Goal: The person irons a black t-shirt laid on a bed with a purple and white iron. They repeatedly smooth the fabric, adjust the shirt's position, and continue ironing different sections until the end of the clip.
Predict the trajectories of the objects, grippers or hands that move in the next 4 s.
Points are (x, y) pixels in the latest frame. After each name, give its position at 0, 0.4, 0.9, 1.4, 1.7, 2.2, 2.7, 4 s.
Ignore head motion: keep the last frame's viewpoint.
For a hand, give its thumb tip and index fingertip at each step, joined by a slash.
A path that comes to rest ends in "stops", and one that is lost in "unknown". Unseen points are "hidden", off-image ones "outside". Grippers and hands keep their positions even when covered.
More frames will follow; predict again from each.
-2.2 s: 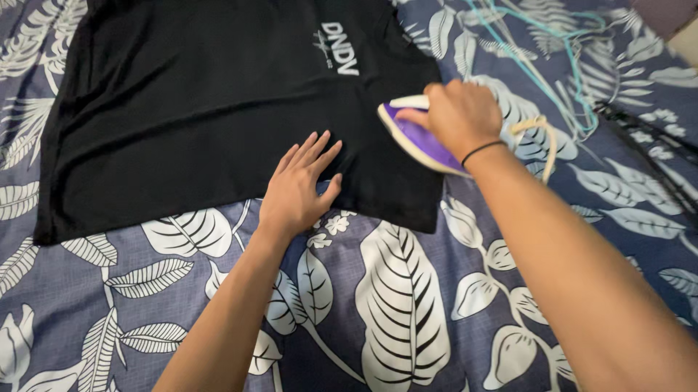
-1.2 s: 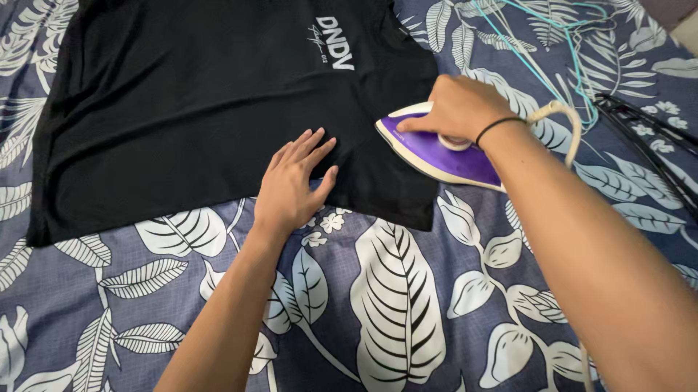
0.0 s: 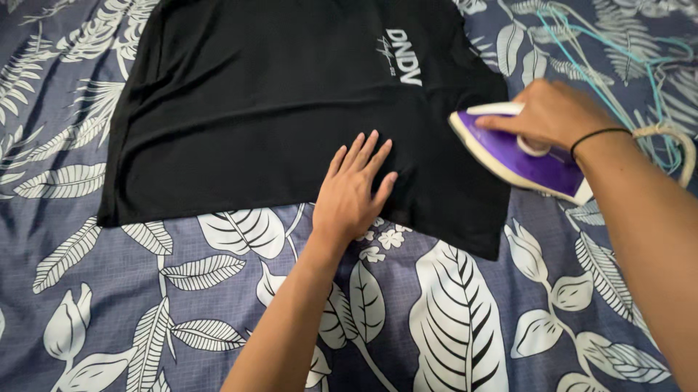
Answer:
purple and white iron: (521, 152) (493, 181) (437, 166) (438, 147) (454, 183) (447, 176) (433, 156) (480, 190)
left hand: (393, 176)/(386, 141) (390, 181)/(375, 133) (389, 182)/(370, 134) (389, 180)/(370, 134) (387, 170)/(371, 129) (401, 176)/(371, 131) stops
right hand: (485, 128)/(527, 129) (450, 165)/(489, 167) (403, 153)/(439, 137) (401, 120)/(444, 114) (407, 170)/(437, 156) (406, 164)/(442, 143) (399, 136)/(440, 122) (431, 171)/(465, 165)

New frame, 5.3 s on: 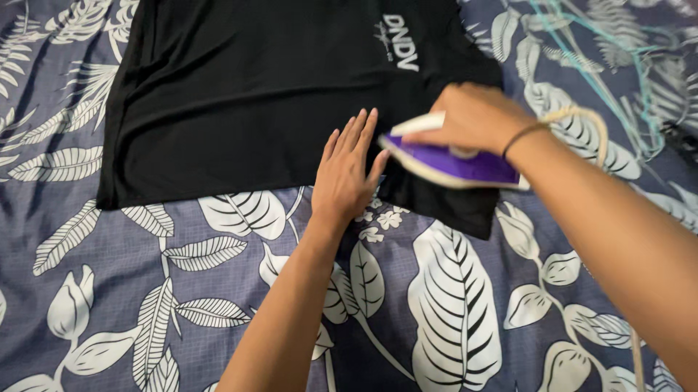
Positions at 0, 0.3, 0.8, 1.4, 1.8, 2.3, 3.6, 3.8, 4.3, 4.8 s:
purple and white iron: (454, 158) (480, 149) (623, 51) (611, 68) (574, 75) stops
black t-shirt with white logo: (297, 89) (297, 89) (297, 89) (297, 89) (297, 89) (297, 89) (311, 108) (311, 125) (315, 124) (313, 129)
left hand: (387, 153)/(372, 110) (386, 151)/(373, 115) (390, 150)/(378, 117) (391, 152)/(378, 117) (368, 148)/(354, 113) (163, 150)/(116, 123) (106, 175)/(85, 172) (99, 199)/(76, 196) (227, 228)/(219, 217) (452, 240)/(444, 212)
right hand: (411, 143)/(444, 139) (438, 121)/(471, 111) (667, 19)/(651, 38) (635, 61)/(651, 57) (647, 68)/(671, 50) (485, 144)/(520, 138) (523, 193)/(513, 198) (539, 217)/(529, 226) (517, 237)/(507, 254) (512, 244)/(505, 260)

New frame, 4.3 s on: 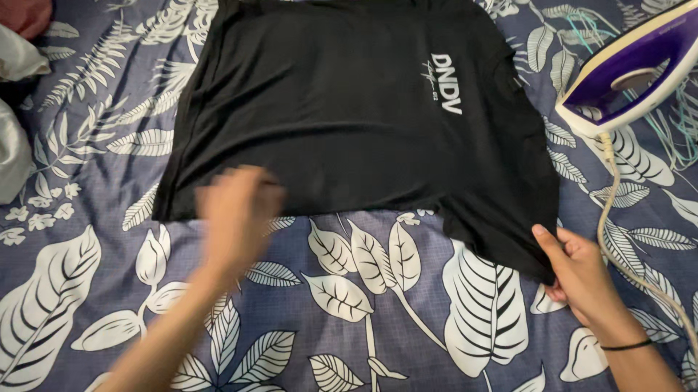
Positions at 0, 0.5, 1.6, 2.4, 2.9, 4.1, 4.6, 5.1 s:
black t-shirt with white logo: (354, 114) (353, 117) (340, 115) (337, 118) (337, 115) stops
left hand: (274, 195)/(268, 186) (472, 223)/(467, 197) (190, 81)/(201, 90) (182, 78)/(200, 83) (178, 85)/(186, 82) (239, 142)/(219, 107) (469, 170)/(467, 138) (464, 185)/(466, 149)
right hand: (538, 232)/(527, 248) (533, 238)/(525, 254) (498, 103)/(502, 99) (477, 79)/(467, 89) (488, 82)/(480, 85) (501, 151)/(525, 123) (507, 155)/(528, 129) (511, 154)/(527, 132)

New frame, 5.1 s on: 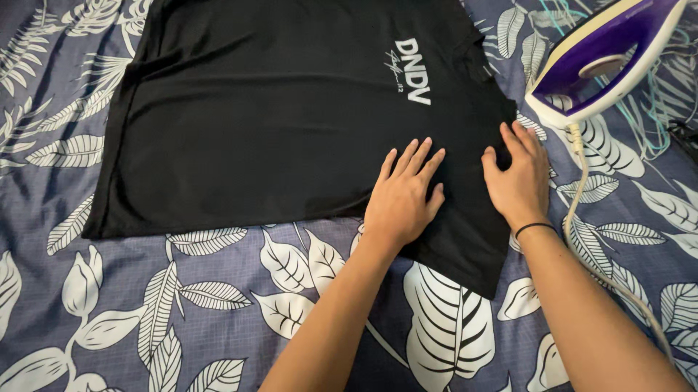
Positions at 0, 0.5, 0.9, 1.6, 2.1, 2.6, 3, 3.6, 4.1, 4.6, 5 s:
purple and white iron: (600, 61) (600, 61) (593, 56) (483, 185) (500, 143) (512, 153) (483, 179) (435, 154) (439, 139) (430, 186) (421, 165)
right hand: (488, 151)/(503, 126) (543, 140)/(566, 120) (596, 70)/(607, 61) (439, 156)/(480, 151) (466, 105)/(517, 111) (470, 121)/(518, 131) (436, 154)/(492, 169) (395, 137)/(443, 126) (398, 113)/(453, 113) (381, 173)/(430, 162) (382, 147)/(432, 137)

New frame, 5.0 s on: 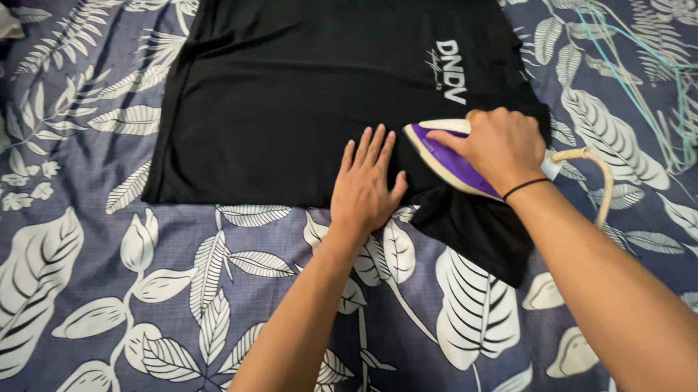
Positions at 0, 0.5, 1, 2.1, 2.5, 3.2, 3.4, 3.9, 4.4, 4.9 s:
purple and white iron: (464, 159) (470, 146) (475, 150) (337, 137) (334, 185) (323, 152) (327, 126) (336, 172) (321, 187) (300, 155)
left hand: (403, 175)/(389, 130) (399, 175)/(385, 136) (213, 160)/(187, 118) (213, 165)/(188, 126) (214, 165)/(187, 125) (215, 167)/(190, 127) (215, 167)/(190, 127) (214, 168)/(189, 127) stops
right hand: (430, 138)/(478, 133) (439, 111)/(479, 116) (442, 119)/(484, 137) (294, 119)/(347, 120) (282, 172)/(336, 168) (283, 133)/(327, 121) (285, 101)/(328, 92) (291, 147)/(334, 156) (276, 170)/(305, 160) (259, 134)/(293, 119)

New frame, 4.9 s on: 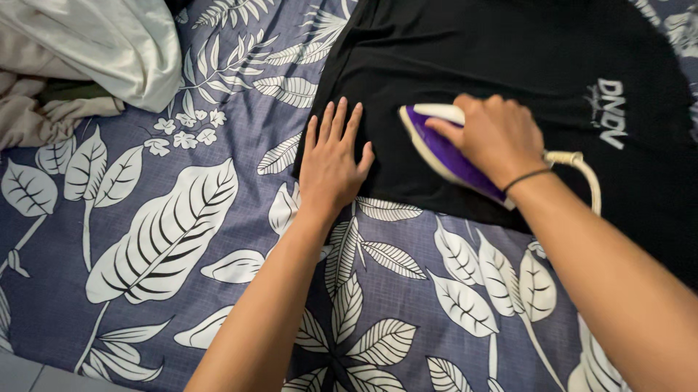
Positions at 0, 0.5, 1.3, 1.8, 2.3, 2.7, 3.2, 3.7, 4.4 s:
purple and white iron: (460, 152) (461, 139) (441, 172) (441, 108) (448, 144) (436, 152) (433, 144) (428, 108) (455, 161)
left hand: (370, 146)/(356, 103) (368, 149)/(357, 106) (370, 148)/(357, 104) (374, 145)/(361, 103) (366, 137)/(355, 105) (343, 72)/(342, 53) (337, 46)/(346, 40) (362, 94)/(364, 56) (320, 120)/(329, 89)
right hand: (428, 124)/(460, 116) (431, 101)/(460, 112) (409, 145)/(443, 134) (413, 73)/(449, 66) (409, 117)/(435, 118) (401, 134)/(437, 130) (402, 125)/(441, 119) (398, 74)/(438, 71) (413, 139)/(441, 141)

